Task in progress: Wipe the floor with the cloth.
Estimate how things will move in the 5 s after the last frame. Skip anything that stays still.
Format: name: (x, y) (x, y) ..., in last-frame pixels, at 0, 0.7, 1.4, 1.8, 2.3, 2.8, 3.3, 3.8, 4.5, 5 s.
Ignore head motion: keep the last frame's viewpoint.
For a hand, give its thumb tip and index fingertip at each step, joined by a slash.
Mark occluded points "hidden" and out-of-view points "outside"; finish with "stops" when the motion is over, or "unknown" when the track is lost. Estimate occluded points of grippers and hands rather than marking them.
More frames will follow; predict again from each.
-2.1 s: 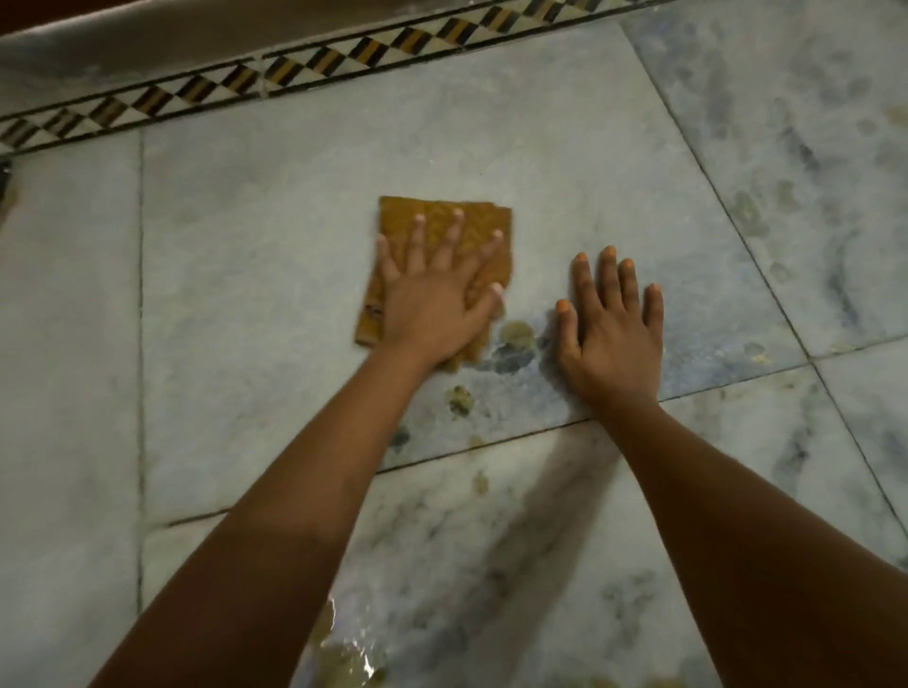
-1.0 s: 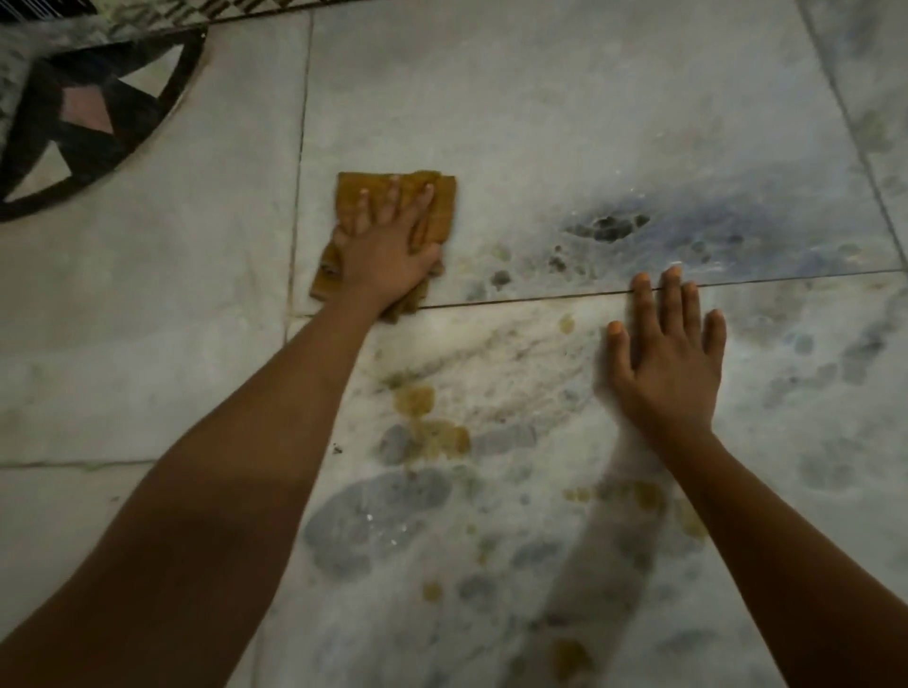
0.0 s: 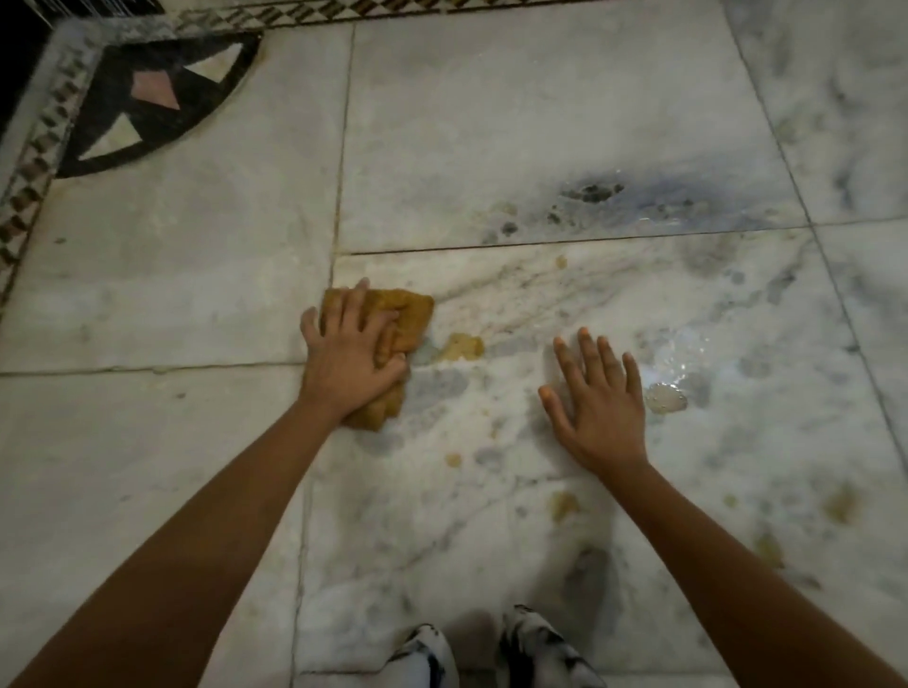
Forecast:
mustard yellow cloth: (372, 349) (350, 310) (375, 299) (359, 423) (483, 429) (558, 304) (524, 287) (596, 344) (734, 364) (786, 405)
left hand: (402, 356)/(391, 314) (391, 296)/(380, 262) (425, 296)/(421, 257) (398, 461)/(409, 402) (525, 468)/(541, 417) (605, 308)/(612, 270) (566, 284)/(557, 248) (639, 369)/(647, 329) (796, 389)/(807, 349) (855, 450)/(871, 414)
right hand: (544, 386)/(561, 345) (545, 388)/(562, 343) (546, 389)/(562, 342) (546, 388)/(561, 342) (675, 433)/(700, 382) (697, 433)/(727, 387) (695, 433)/(728, 386) (719, 451)/(746, 402) (815, 557)/(892, 529) (817, 554)/(900, 536)

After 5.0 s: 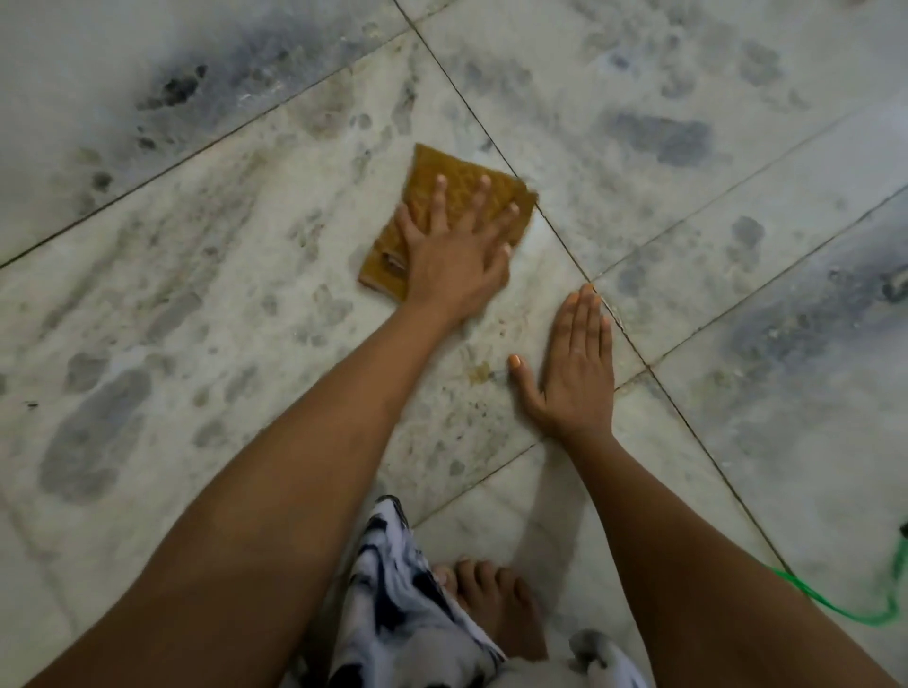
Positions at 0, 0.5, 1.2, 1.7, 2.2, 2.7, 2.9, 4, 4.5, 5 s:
mustard yellow cloth: (448, 230) (401, 283) (235, 365) (148, 406) (270, 575) (180, 590) (147, 631) (86, 347) (207, 473) (72, 452)
left hand: (509, 243)/(516, 201) (461, 302)/(463, 250) (293, 374)/(279, 319) (200, 390)/(172, 336) (326, 615)/(325, 551) (249, 588)/(227, 533) (213, 640)/(184, 582) (157, 348)/(133, 293) (226, 462)/(237, 420) outside/(37, 401)
right hand: (516, 348)/(574, 295) (520, 367)/(542, 311) (413, 379)/(419, 318) (408, 380)/(411, 320) (322, 426)/(313, 362) (325, 429)/(314, 370) (323, 432)/(310, 370) (349, 390)/(333, 332) (329, 395)/(326, 331) (218, 367)/(219, 292)

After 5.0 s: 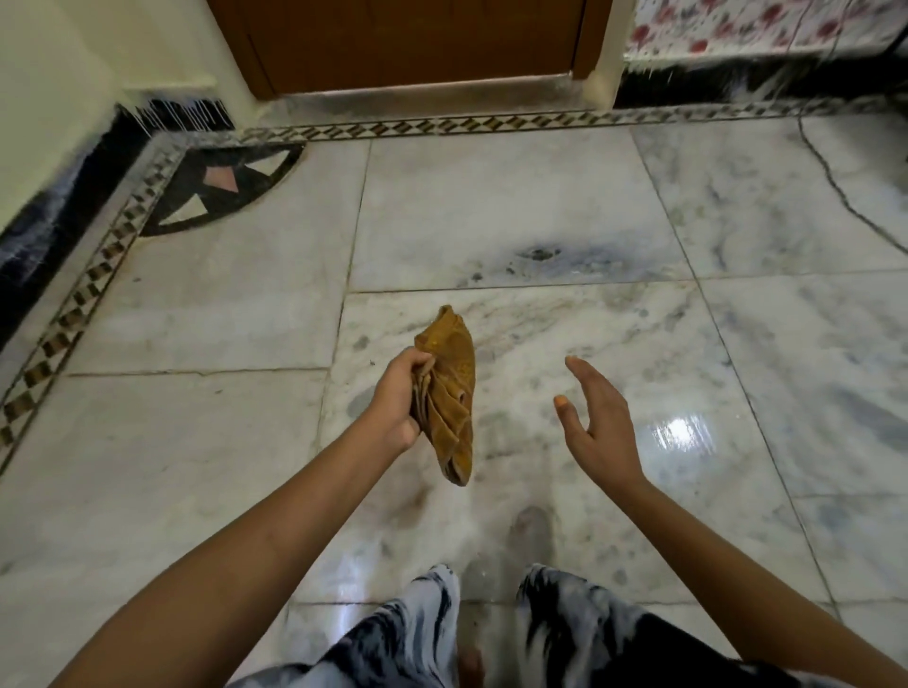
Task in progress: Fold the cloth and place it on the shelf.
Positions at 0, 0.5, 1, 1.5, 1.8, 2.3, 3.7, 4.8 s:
mustard yellow cloth: (447, 393) (467, 269) outside hidden hidden hidden hidden hidden
left hand: (431, 356)/(453, 360) (451, 239)/(471, 239) outside unknown
right hand: (558, 392)/(563, 357) (554, 265)/(558, 243) outside unknown

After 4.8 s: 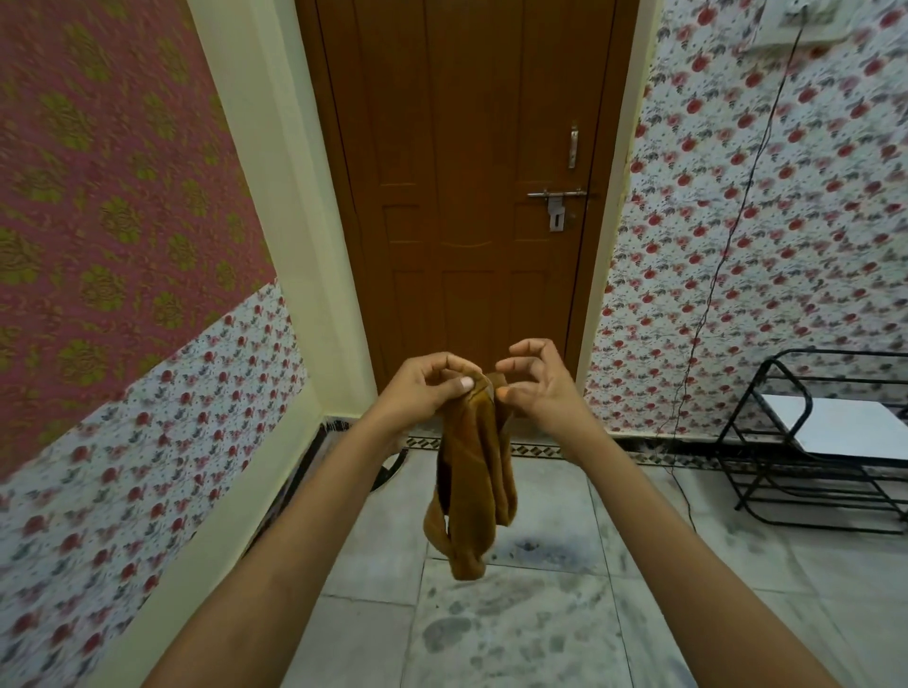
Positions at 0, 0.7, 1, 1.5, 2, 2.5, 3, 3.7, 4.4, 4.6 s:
mustard yellow cloth: (472, 471) (472, 489) (460, 455) (432, 445) (434, 449) (446, 455) (443, 517) (395, 480) (391, 464) (422, 478)
left hand: (471, 378)/(482, 375) (470, 383)/(477, 366) (419, 359)/(428, 347) (371, 352)/(371, 340) (347, 357)/(354, 343) (369, 374)/(377, 371) (430, 425)/(430, 415) (390, 409)/(402, 400) (367, 410)/(384, 392) (417, 419)/(421, 397)
right hand: (494, 388)/(509, 350) (490, 424)/(492, 385) (525, 448)/(540, 425) (533, 419)/(514, 424) (525, 401)/(525, 417) (517, 400)/(536, 379) (460, 419)/(477, 408) (428, 444)/(464, 399) (415, 397)/(415, 395) (412, 400)/(409, 393)

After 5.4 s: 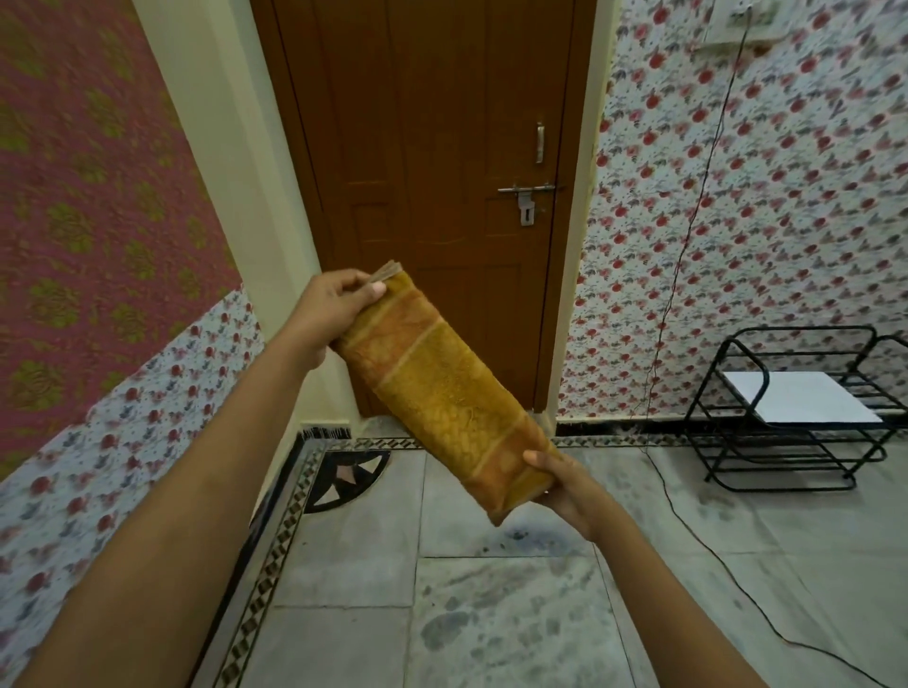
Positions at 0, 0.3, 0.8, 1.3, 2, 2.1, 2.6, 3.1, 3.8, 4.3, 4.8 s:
mustard yellow cloth: (445, 394) (465, 437) (490, 455) (478, 423) (451, 492) (454, 497) (604, 482) (794, 417) (878, 348) (872, 329) (819, 365)
left hand: (387, 278)/(391, 286) (408, 355)/(409, 359) (491, 402)/(500, 402) (448, 393)/(456, 387) (413, 473)/(414, 470) (416, 481)/(417, 479) (566, 472)/(561, 470) (760, 402)/(756, 401) (849, 335)/(842, 333) (854, 320)/(850, 320) (800, 359)/(796, 360)
right hand: (513, 451)/(512, 444) (524, 426)/(531, 422) (497, 408)/(497, 411) (515, 396)/(495, 420) (466, 468)/(468, 473) (468, 473)/(470, 478) (614, 455)/(611, 461) (807, 394)/(795, 404) (887, 335)/(882, 339) (876, 320)/(868, 324) (832, 360)/(823, 362)

